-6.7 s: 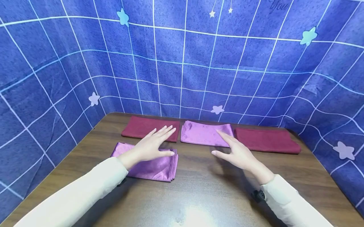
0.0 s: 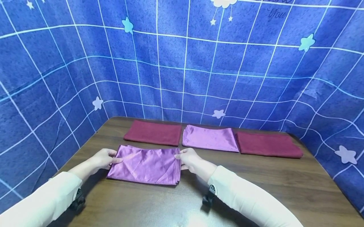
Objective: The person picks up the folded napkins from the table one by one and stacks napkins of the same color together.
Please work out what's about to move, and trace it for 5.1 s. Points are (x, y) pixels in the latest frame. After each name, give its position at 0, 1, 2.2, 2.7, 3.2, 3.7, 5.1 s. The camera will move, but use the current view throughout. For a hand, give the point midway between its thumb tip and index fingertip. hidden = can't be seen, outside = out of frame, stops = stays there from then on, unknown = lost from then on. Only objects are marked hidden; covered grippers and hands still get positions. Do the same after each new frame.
folded purple satin napkin: (147, 165) (154, 155) (171, 143) (178, 139) (186, 137) (192, 136) (207, 133)
left hand: (118, 161) (125, 151) (140, 140) (147, 137) (156, 134) (162, 130) (178, 127)
right hand: (171, 156) (180, 146) (197, 135) (202, 131) (209, 130) (214, 128) (227, 127)

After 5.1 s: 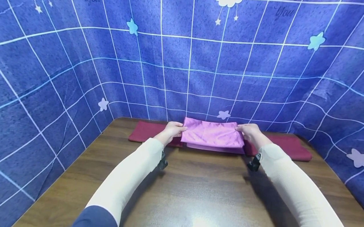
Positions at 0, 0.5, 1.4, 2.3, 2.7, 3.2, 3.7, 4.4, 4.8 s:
left hand: (182, 128) (185, 128) (187, 131) (187, 132) (187, 133) (186, 133) (185, 132) (183, 131) (182, 130)
right hand: (232, 128) (234, 128) (233, 132) (233, 133) (232, 134) (234, 134) (236, 134) (240, 133) (241, 133)

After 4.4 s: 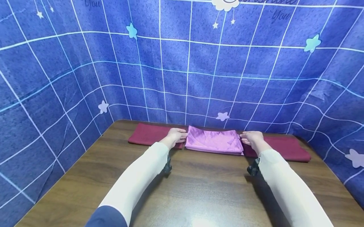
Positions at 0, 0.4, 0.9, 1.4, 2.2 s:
left hand: (183, 133) (182, 132) (182, 131) (184, 129) (194, 127)
right hand: (239, 135) (240, 134) (240, 132) (244, 132) (254, 133)

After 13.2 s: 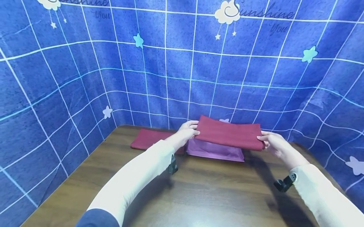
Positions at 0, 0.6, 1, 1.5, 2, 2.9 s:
folded burgundy napkin: (230, 134) (219, 131) (212, 130) (204, 130) (196, 128) (182, 125)
left hand: (196, 128) (187, 126) (180, 126) (172, 127) (164, 125) (151, 122)
right hand: (250, 135) (243, 131) (235, 130) (227, 129) (217, 128) (203, 125)

